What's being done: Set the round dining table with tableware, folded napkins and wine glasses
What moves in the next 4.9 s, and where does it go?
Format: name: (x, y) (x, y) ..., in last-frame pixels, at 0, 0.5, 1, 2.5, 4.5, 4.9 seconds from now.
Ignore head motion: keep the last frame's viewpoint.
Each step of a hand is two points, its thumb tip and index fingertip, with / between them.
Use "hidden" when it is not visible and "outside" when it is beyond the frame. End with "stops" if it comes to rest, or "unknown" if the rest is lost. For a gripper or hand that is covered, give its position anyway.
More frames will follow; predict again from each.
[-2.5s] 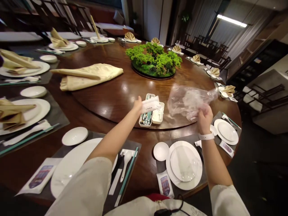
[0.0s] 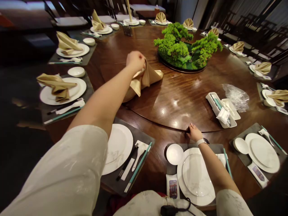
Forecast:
gold satin napkin: (143, 77) (194, 30) hidden hidden (222, 78) (182, 108)
right hand: (189, 133)/(189, 125) (170, 104)/(189, 85) (178, 119)/(178, 89) unknown

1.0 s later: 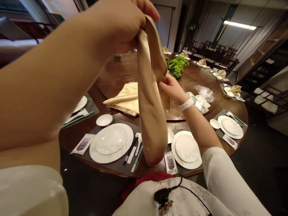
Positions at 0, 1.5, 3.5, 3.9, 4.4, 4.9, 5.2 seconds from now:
gold satin napkin: (152, 90) (172, 108) (172, 72) (167, 102) (168, 99) (167, 104) (167, 104)
left hand: (138, 32)/(154, 19) (153, 108)/(158, 103) (157, 68)/(158, 70) (156, 116)/(155, 114) (157, 113)/(157, 108) (156, 118)/(156, 117) (158, 115)/(154, 112)
right hand: (154, 81)/(154, 76) (178, 66)/(176, 58) (189, 74)/(190, 78) (176, 119)/(180, 116) (178, 115)/(177, 112) (178, 120)/(179, 120) (177, 118)/(179, 116)

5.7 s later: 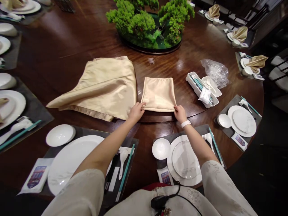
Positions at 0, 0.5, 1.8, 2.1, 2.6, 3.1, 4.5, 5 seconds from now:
gold satin napkin: (159, 95) (159, 102) (158, 107) (158, 105) (158, 104) (152, 106) (144, 110) (147, 110)
left hand: (143, 110)/(145, 103) (145, 117)/(144, 114) (144, 114)/(143, 110) (146, 110)/(147, 108) (151, 114)/(150, 111) (140, 103)/(140, 98) (152, 106)/(155, 105) (141, 99)/(143, 99)
right hand: (176, 112)/(173, 108) (175, 116)/(176, 116) (175, 112)/(175, 110) (170, 110)/(169, 110) (168, 107)/(167, 108) (168, 110)/(163, 104) (151, 105)/(152, 108) (153, 107)/(155, 103)

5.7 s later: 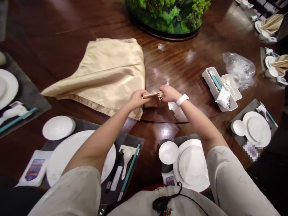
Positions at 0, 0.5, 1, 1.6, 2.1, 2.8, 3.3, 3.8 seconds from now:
gold satin napkin: (153, 95) (162, 112) (165, 109) (162, 107) (109, 167) (71, 165) (75, 161) (74, 163)
left hand: (150, 100)/(149, 99) (158, 122)/(162, 122) (162, 111)/(159, 113) (156, 107)/(154, 103) (99, 149)/(107, 150) (38, 158)/(64, 149) (41, 148)/(56, 145) (3, 150)/(10, 146)
right hand: (161, 99)/(160, 96) (167, 120)/(166, 112) (171, 107)/(170, 108) (167, 115)/(165, 114) (115, 174)/(115, 168) (85, 165)/(81, 170) (95, 165)/(92, 168) (135, 151)/(134, 152)

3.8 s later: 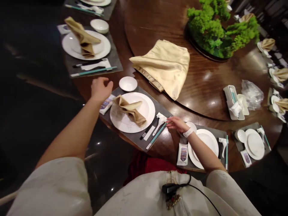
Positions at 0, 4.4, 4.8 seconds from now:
gold satin napkin: hidden outside (252, 97)
left hand: (112, 82)/(110, 81) outside (244, 100)/(241, 101)
right hand: (169, 119)/(166, 120) outside (256, 109)/(260, 108)

